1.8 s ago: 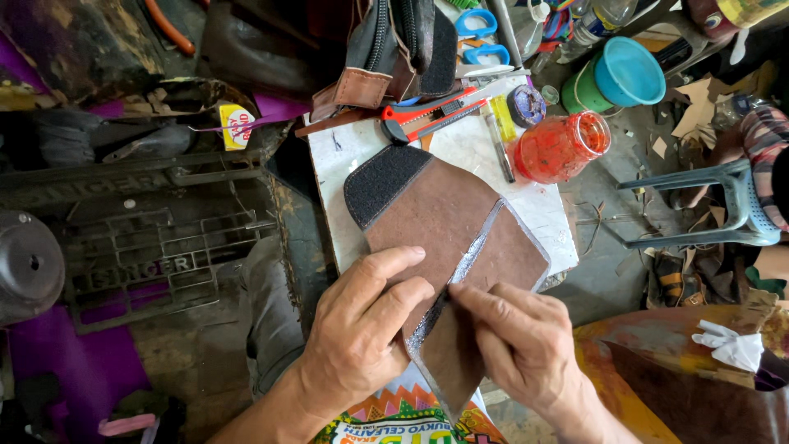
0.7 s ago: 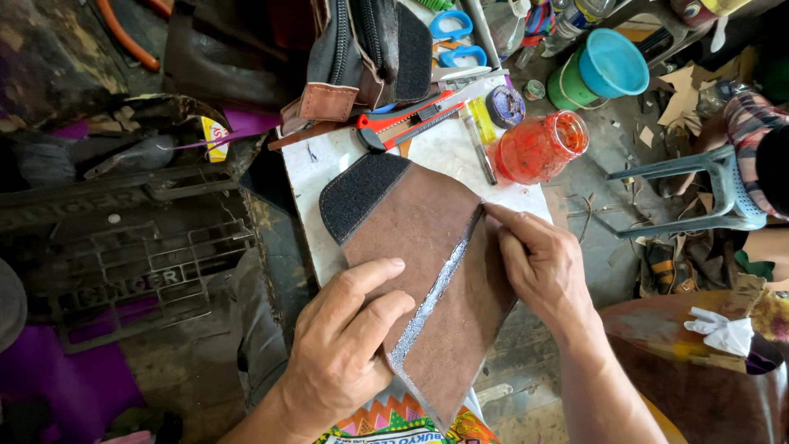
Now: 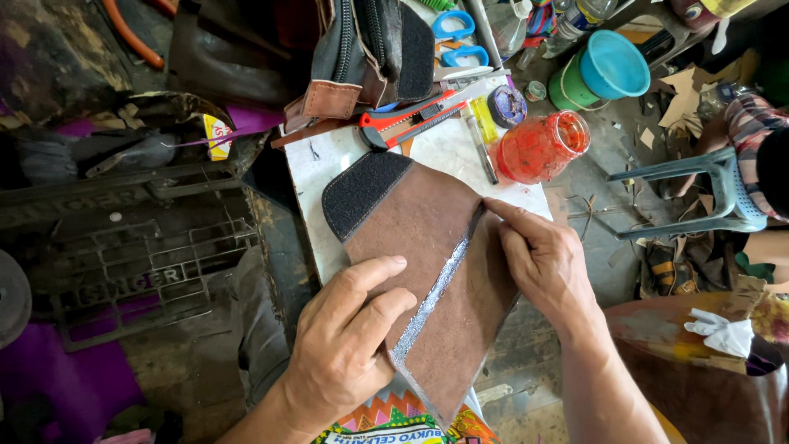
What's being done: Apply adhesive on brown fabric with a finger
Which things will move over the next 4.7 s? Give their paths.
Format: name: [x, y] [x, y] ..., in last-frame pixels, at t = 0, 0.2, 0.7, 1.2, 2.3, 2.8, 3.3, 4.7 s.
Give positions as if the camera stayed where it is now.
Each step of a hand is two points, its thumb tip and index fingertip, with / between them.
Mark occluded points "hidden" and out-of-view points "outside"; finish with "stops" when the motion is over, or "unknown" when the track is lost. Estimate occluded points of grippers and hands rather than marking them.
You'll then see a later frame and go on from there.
brown leather piece with black velcro flap: [423, 271] [423, 272] [424, 271] [427, 272] [413, 270] [434, 221] [437, 214] [437, 214]
red adhesive jar: [541, 148] [541, 148] [541, 148] [541, 148] [541, 148] [541, 148] [543, 148] [563, 361]
purple jar lid: [507, 106] [507, 106] [507, 106] [507, 106] [507, 102] [600, 69] [586, 126] [622, 332]
left hand: [394, 302]/[408, 297] [395, 304]/[408, 299] [405, 304]/[410, 296] [392, 302]/[411, 298] [371, 341]/[380, 322] [371, 196]/[419, 187] [318, 261]/[355, 241] [580, 409]/[561, 301]
right hand: [511, 227]/[489, 203] [507, 225]/[486, 208] [509, 236]/[484, 207] [498, 252]/[473, 234] [519, 96]/[527, 41] [610, 74]/[613, 29] [596, 91]/[586, 59] [632, 349]/[654, 265]

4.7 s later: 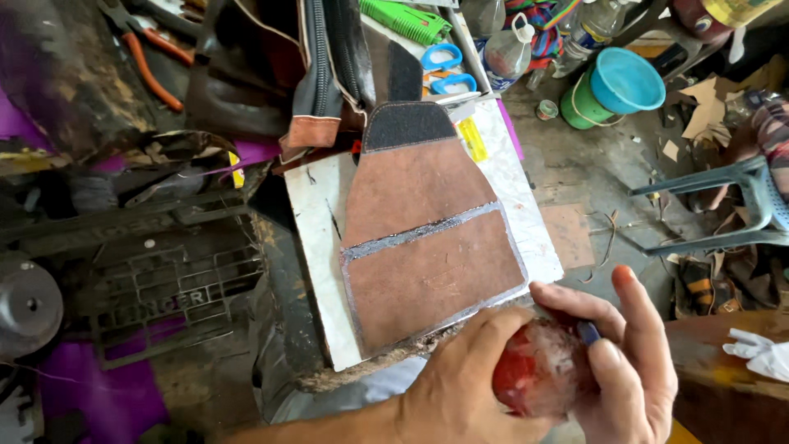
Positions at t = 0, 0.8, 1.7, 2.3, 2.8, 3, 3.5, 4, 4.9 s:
red adhesive jar: [542, 368] [503, 342] [526, 386] [525, 151] [502, 134] stops
purple jar lid: [589, 335] [551, 321] [594, 387] [553, 130] [526, 113] stops
left hand: [553, 414]/[532, 307] [527, 393]/[515, 313] [538, 440]/[538, 330] [406, 345]/[398, 316] [399, 342]/[392, 323] [399, 341]/[392, 322] [396, 340]/[389, 323] [403, 344]/[395, 323] [408, 345]/[395, 330]
right hand: [602, 352]/[623, 269] [572, 366]/[565, 322] [636, 423]/[576, 311] [526, 143]/[598, 85] [521, 218]/[516, 213] [455, 267]/[457, 232] [538, 245]/[539, 221] [478, 260]/[487, 233] [622, 251]/[626, 221]

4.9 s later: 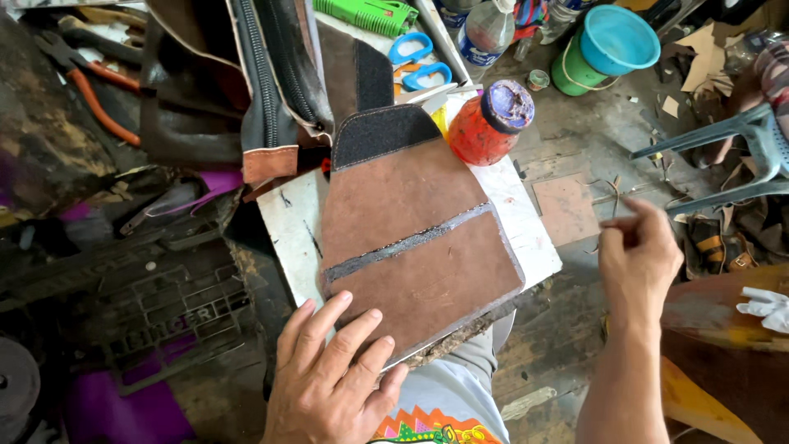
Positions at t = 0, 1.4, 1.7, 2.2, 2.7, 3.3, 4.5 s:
left hand: [404, 365]/[390, 350] [402, 371]/[388, 353] [398, 380]/[383, 357] [364, 367]/[354, 346] [278, 288]/[265, 247] [360, 213]/[331, 214] [356, 209]/[364, 157]
right hand: [622, 235]/[625, 203] [607, 235]/[618, 238] [555, 256]/[550, 284] [515, 254]/[508, 263] [527, 232]/[521, 256] [708, 228]/[649, 241] [503, 224]/[489, 205]

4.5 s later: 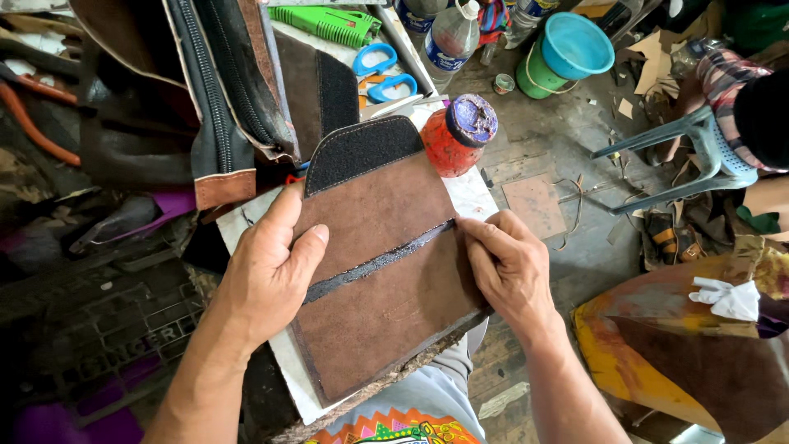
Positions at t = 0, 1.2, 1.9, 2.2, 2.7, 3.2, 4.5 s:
left hand: [323, 228]/[330, 173] [321, 231]/[319, 193] [320, 231]/[320, 182] [322, 229]/[318, 200] [321, 231]/[318, 191] [321, 233]/[319, 180] [321, 233]/[320, 191]
right hand: [472, 234]/[458, 216] [472, 235]/[453, 226] [467, 236]/[448, 227] [467, 236]/[447, 231] [461, 237]/[441, 232] [458, 239]/[439, 231] [441, 250]/[422, 243]

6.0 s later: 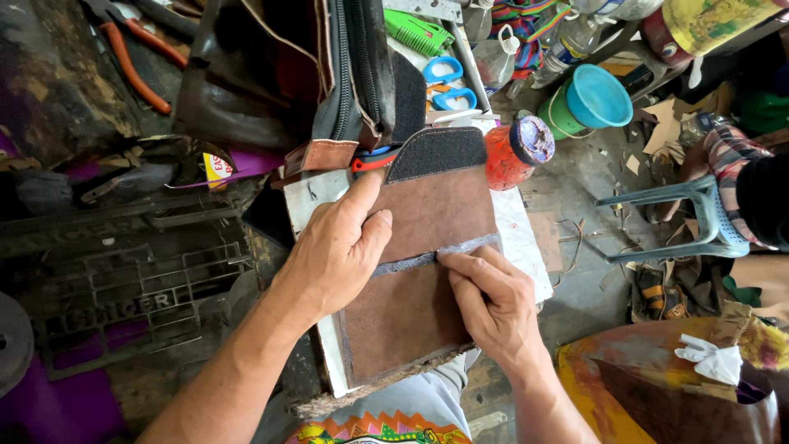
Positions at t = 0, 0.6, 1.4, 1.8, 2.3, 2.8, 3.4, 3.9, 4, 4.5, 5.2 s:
brown leather piece with black velcro flap: [424, 257] [423, 256] [420, 256] [420, 256] [419, 258] [420, 259] [421, 258] [432, 260] [433, 259] [443, 259] [454, 268]
left hand: [378, 215]/[396, 177] [382, 215]/[399, 187] [384, 217]/[383, 198] [383, 215]/[385, 197] [382, 217]/[384, 192] [382, 217]/[388, 187] [383, 217]/[384, 191] [381, 218]/[390, 176] [382, 218]/[390, 162] [387, 211]/[386, 152] [381, 234]/[401, 197]
right hand: [457, 270]/[438, 255] [447, 273]/[427, 258] [434, 276]/[414, 261] [425, 279]/[406, 263] [417, 284]/[397, 263] [405, 292]/[381, 268] [392, 309]/[374, 283] [586, 296]/[581, 277] [574, 292]/[563, 280] [561, 280]/[525, 275] [554, 263]/[507, 268]

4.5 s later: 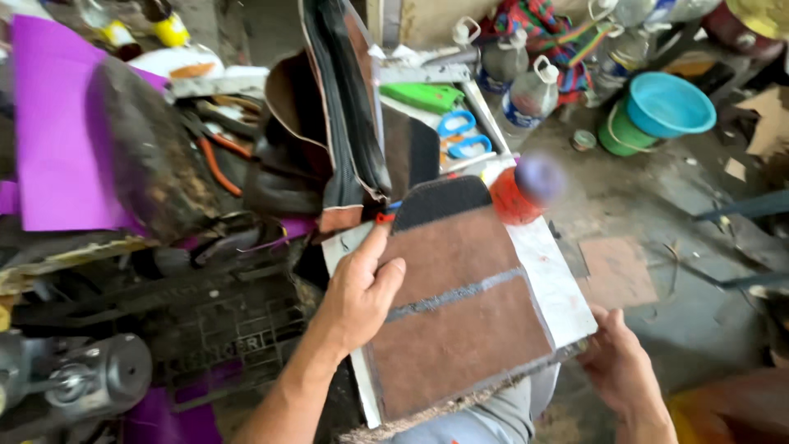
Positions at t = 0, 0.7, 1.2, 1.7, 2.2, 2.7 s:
brown leather piece with black velcro flap: [454, 296] [463, 304] [450, 313] [434, 289] [443, 295] [450, 309]
left hand: [397, 256]/[396, 206] [393, 277]/[409, 243] [382, 317]/[373, 266] [369, 331]/[349, 285] [365, 329]/[352, 276] [362, 334]/[353, 298]
right hand: [615, 311]/[576, 308] [607, 293]/[557, 301] [627, 300]/[634, 264] [536, 263]/[549, 200] [559, 282]/[570, 224] [565, 300]/[574, 236]

